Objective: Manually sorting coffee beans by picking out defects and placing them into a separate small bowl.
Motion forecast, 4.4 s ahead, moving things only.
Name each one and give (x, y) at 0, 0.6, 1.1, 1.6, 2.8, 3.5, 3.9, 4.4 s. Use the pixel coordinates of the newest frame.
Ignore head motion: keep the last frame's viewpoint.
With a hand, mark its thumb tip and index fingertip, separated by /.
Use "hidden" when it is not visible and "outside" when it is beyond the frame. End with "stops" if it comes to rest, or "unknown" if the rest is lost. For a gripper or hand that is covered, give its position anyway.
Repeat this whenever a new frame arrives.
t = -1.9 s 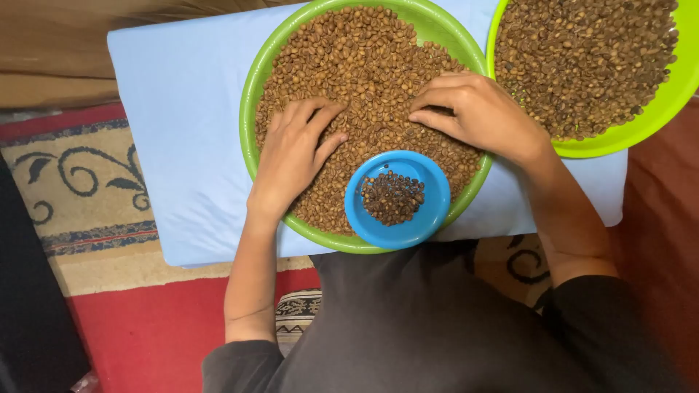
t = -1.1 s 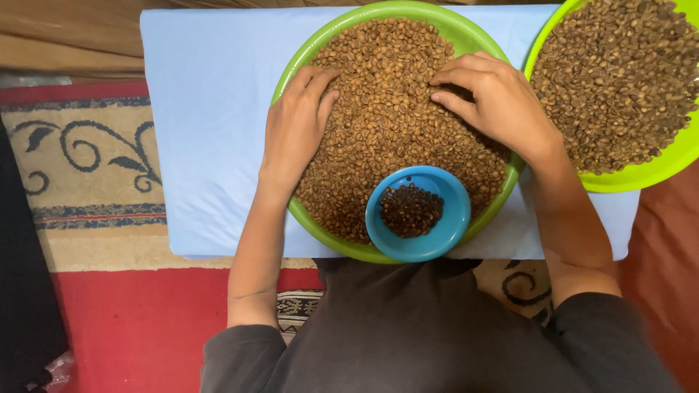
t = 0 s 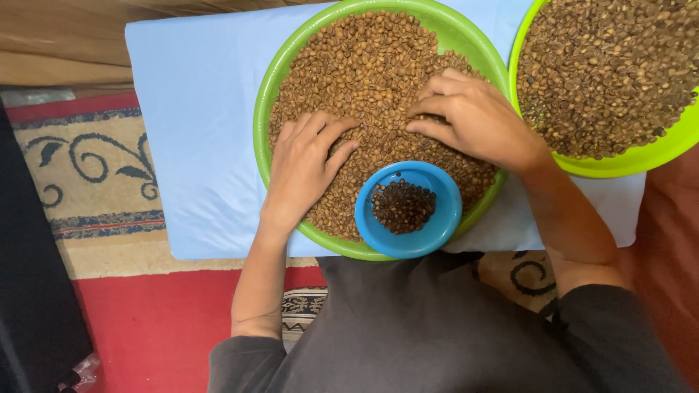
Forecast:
defective coffee bean: hidden hidden hidden hidden hidden (431, 145) (424, 154) (416, 182)
left hand: (357, 144)/(354, 121) (327, 164)/(327, 150) (349, 178)/(347, 175) (358, 157)/(360, 151) (410, 127)/(403, 127) (393, 140)/(397, 133) (386, 135)/(391, 134) (383, 135)/(388, 130)
right hand: (412, 129)/(414, 114) (422, 126)/(413, 123) (426, 140)/(421, 134) (427, 146)/(421, 138) (434, 136)/(431, 132) (434, 144)/(431, 139) (430, 152)/(427, 152) (425, 181)/(421, 184)

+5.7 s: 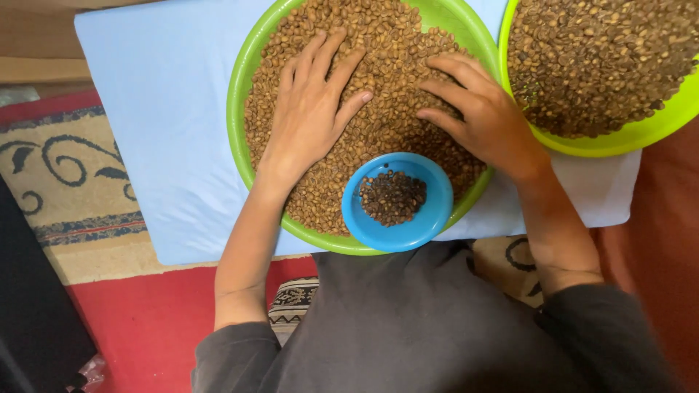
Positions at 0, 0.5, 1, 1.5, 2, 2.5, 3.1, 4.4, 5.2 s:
left hand: (370, 93)/(356, 48) (366, 124)/(371, 114) (354, 140)/(356, 115) (350, 134)/(352, 111) (346, 141)/(345, 122) (324, 163)/(323, 131) (331, 151)/(327, 117) (307, 107)/(304, 95) (327, 153)/(317, 116)
right hand: (420, 116)/(422, 86) (428, 116)/(417, 113) (425, 127)/(422, 118) (418, 124)/(416, 114) (423, 125)/(419, 115) (433, 128)/(426, 107) (421, 115)/(418, 105) (373, 86)/(368, 72) (440, 132)/(428, 95)

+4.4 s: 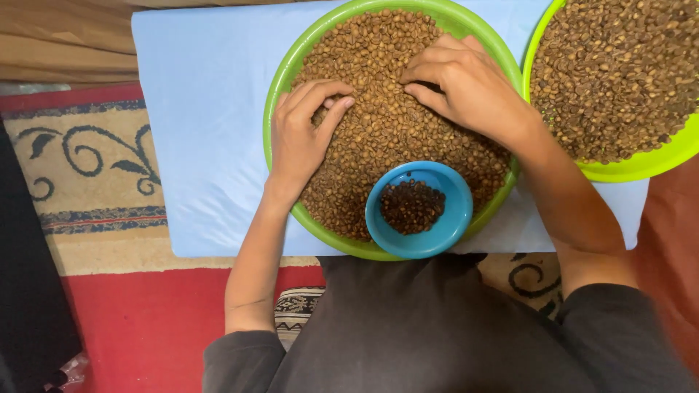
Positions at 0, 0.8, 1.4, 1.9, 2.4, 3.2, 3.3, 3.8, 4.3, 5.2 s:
defective coffee bean: hidden hidden hidden hidden hidden hidden hidden hidden (370, 82) (400, 183)
left hand: (351, 104)/(350, 93) (363, 150)/(358, 114) (371, 150)/(367, 106) (342, 147)/(335, 99) (329, 188)/(315, 119) (361, 157)/(369, 110) (363, 157)/(373, 114) (356, 113)/(355, 99) (366, 87)/(363, 79) (396, 189)/(398, 180)
right hand: (411, 93)/(407, 80) (467, 142)/(458, 107) (440, 138)/(422, 95) (435, 109)/(413, 84) (368, 168)/(333, 97) (412, 136)/(377, 98) (417, 135)/(385, 99) (428, 137)/(411, 103) (433, 126)/(428, 104) (431, 124)/(429, 107)

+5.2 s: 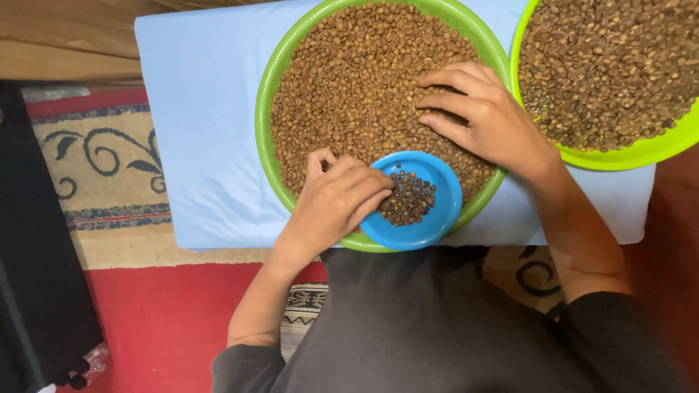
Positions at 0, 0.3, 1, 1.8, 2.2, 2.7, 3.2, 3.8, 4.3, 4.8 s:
left hand: (388, 195)/(390, 185) (381, 198)/(384, 188) (379, 177)/(378, 171) (370, 116)/(369, 101) (357, 114)/(360, 101) (389, 151)/(386, 131) (362, 146)/(364, 136) (355, 170)/(355, 151) (372, 160)/(372, 150) (365, 148)/(373, 131)
right hand: (424, 124)/(422, 106) (419, 125)/(418, 111) (402, 120)/(401, 110) (413, 115)/(409, 103) (432, 112)/(429, 100) (419, 147)/(417, 133) (435, 139)/(431, 132) (448, 144)/(444, 129) (442, 135)/(439, 121) (444, 135)/(445, 121)

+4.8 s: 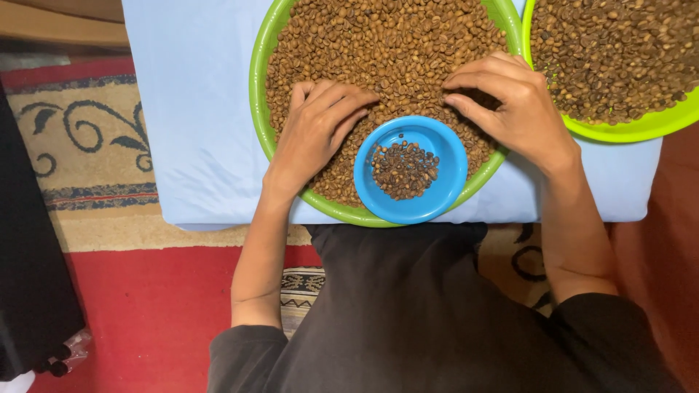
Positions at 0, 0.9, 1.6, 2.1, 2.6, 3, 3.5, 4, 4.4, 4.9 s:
left hand: (367, 115)/(375, 96) (338, 115)/(346, 75) (440, 102)/(440, 83) (389, 94)/(388, 83) (357, 114)/(352, 71) (345, 119)/(343, 97) (342, 125)/(341, 111) (323, 117)/(320, 103) (326, 92)/(329, 75) (349, 75)/(346, 66)
right hand: (449, 102)/(451, 86) (442, 104)/(423, 70) (483, 145)/(473, 109) (443, 106)/(427, 82) (458, 79)/(458, 47) (438, 88)/(427, 83) (392, 85)/(391, 71) (386, 75)/(383, 66) (405, 81)/(394, 61) (409, 83)/(399, 62)

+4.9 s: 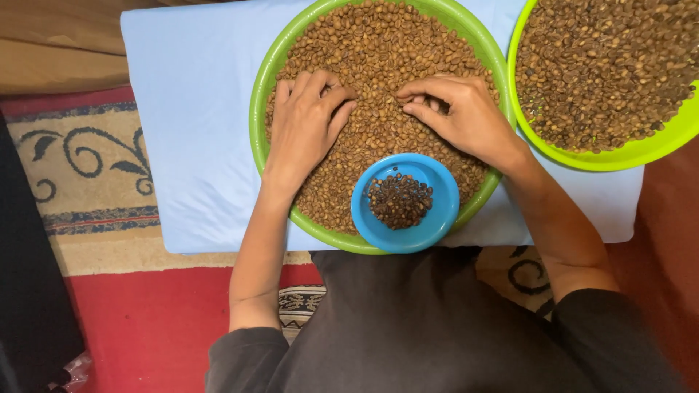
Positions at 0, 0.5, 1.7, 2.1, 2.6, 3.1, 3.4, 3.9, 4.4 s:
small bunch of defective coffee beans: (402, 103) (405, 125) (398, 198) hidden hidden hidden hidden hidden hidden
defective coffee bean: hidden hidden (386, 83) (390, 107) (405, 199) (415, 203) hidden hidden hidden
defective coffee bean: hidden hidden hidden hidden hidden hidden (447, 104) (446, 121) (395, 202)
left hand: (353, 103)/(350, 94) (362, 125)/(357, 124) (384, 85)/(375, 81) (388, 112)/(390, 107) (394, 203)/(393, 204) (405, 210)/(413, 200) (392, 184)/(394, 175) (356, 146)/(357, 129) (379, 146)/(379, 100)
right hand: (410, 111)/(400, 92) (417, 124)/(407, 110) (419, 209)/(397, 194) (457, 133)/(456, 124) (457, 98)/(461, 91) (454, 103)/(455, 94) (450, 107)/(452, 96) (452, 123)/(447, 118) (402, 201)/(393, 203)

